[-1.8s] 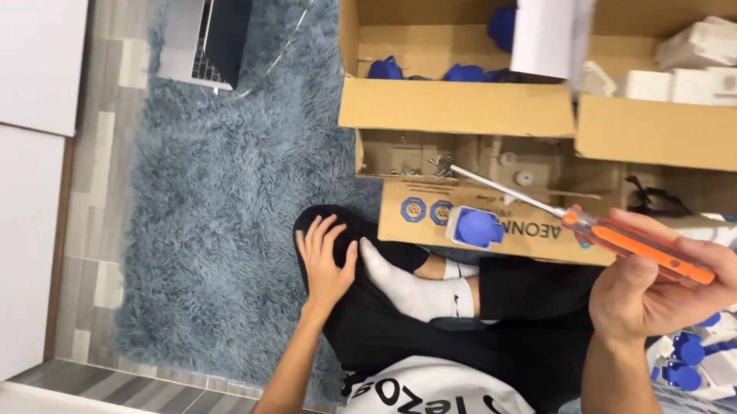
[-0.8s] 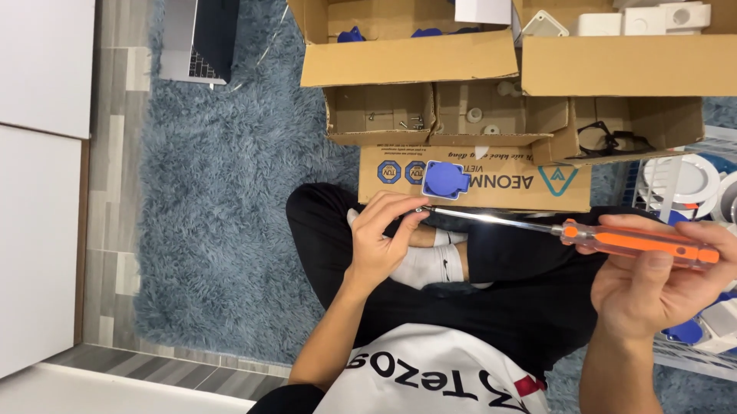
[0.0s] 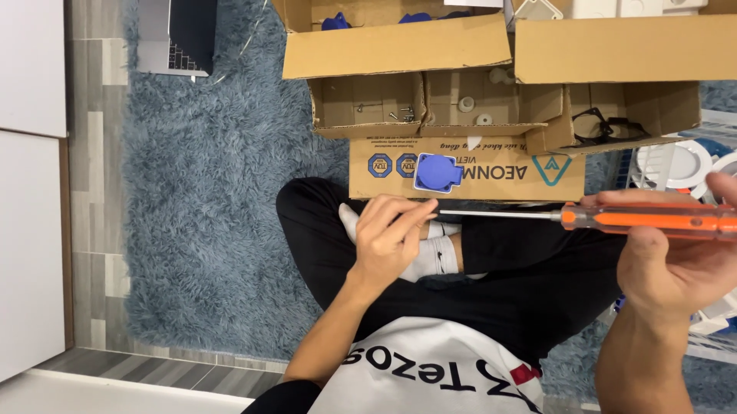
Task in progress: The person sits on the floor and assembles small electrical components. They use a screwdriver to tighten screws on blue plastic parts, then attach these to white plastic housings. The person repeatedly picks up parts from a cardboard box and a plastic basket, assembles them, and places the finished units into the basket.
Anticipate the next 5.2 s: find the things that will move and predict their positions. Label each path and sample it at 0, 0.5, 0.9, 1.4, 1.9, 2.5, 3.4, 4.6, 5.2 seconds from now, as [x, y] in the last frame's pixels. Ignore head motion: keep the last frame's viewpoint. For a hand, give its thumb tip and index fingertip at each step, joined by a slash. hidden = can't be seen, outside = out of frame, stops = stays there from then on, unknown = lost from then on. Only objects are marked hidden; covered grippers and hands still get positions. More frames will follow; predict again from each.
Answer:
orange-handled screwdriver: [599, 219] [608, 206] [591, 152] [550, 145] [535, 144] [546, 143] [545, 143] [549, 145] [542, 142]
white socket housing with blue cap: [438, 173] [438, 173] [447, 178] stops
small metal screw: [435, 212] [477, 220] [490, 186] [492, 176] hidden hidden hidden hidden hidden
left hand: [419, 205]/[433, 202] [441, 204]/[447, 165] [452, 197]/[451, 167] [464, 204]/[456, 160] stops
right hand: [645, 226]/[704, 180] [640, 214]/[710, 160] [597, 148]/[661, 96] [546, 152]/[582, 93] [505, 161]/[531, 102] [560, 154]/[524, 87] [488, 158]/[540, 95] [560, 161]/[540, 95] [478, 155]/[537, 95]

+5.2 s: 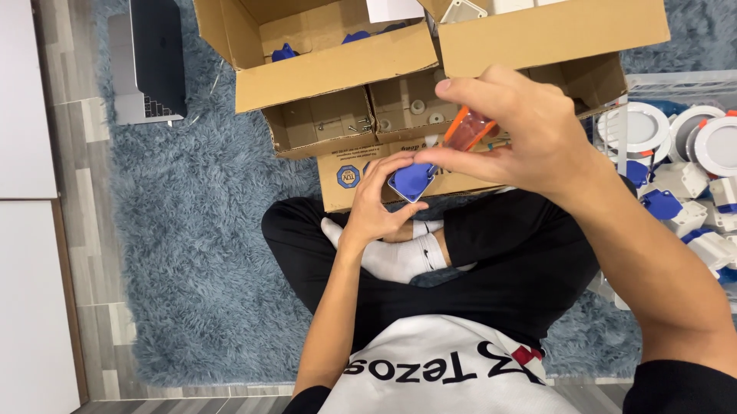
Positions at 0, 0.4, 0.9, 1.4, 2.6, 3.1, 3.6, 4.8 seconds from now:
orange-handled screwdriver: [464, 132] [457, 134] [453, 134] [451, 133] [456, 140] [451, 149] [448, 151] [372, 112]
right hand: [415, 153]/[445, 92] [469, 152]/[433, 86] [419, 154]/[428, 97] [454, 150]/[429, 87] [430, 158]/[424, 107] [415, 159]/[430, 122] [454, 171]/[435, 121] [367, 122]/[367, 91]

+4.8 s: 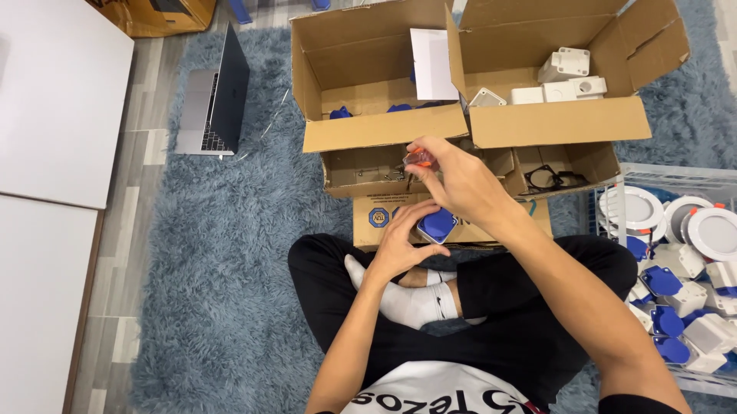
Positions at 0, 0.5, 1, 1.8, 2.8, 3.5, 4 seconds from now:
orange-handled screwdriver: [416, 161] [415, 165] [464, 161] [513, 186] [551, 201] [554, 199] [559, 205]
small metal screw: hidden hidden [389, 162] [391, 182] [397, 213] [411, 220] [460, 240]
left hand: [451, 253]/[440, 205] [452, 255]/[439, 206] [453, 251]/[438, 204] [381, 202]/[372, 181] [394, 218]/[391, 214] [409, 222]/[406, 225] [445, 249]/[451, 213]
right hand: [410, 168]/[415, 144] [407, 173]/[409, 145] [465, 164]/[497, 137] [546, 192]/[584, 173] [608, 203]/[636, 183] [595, 197]/[627, 172] [586, 197]/[629, 161]

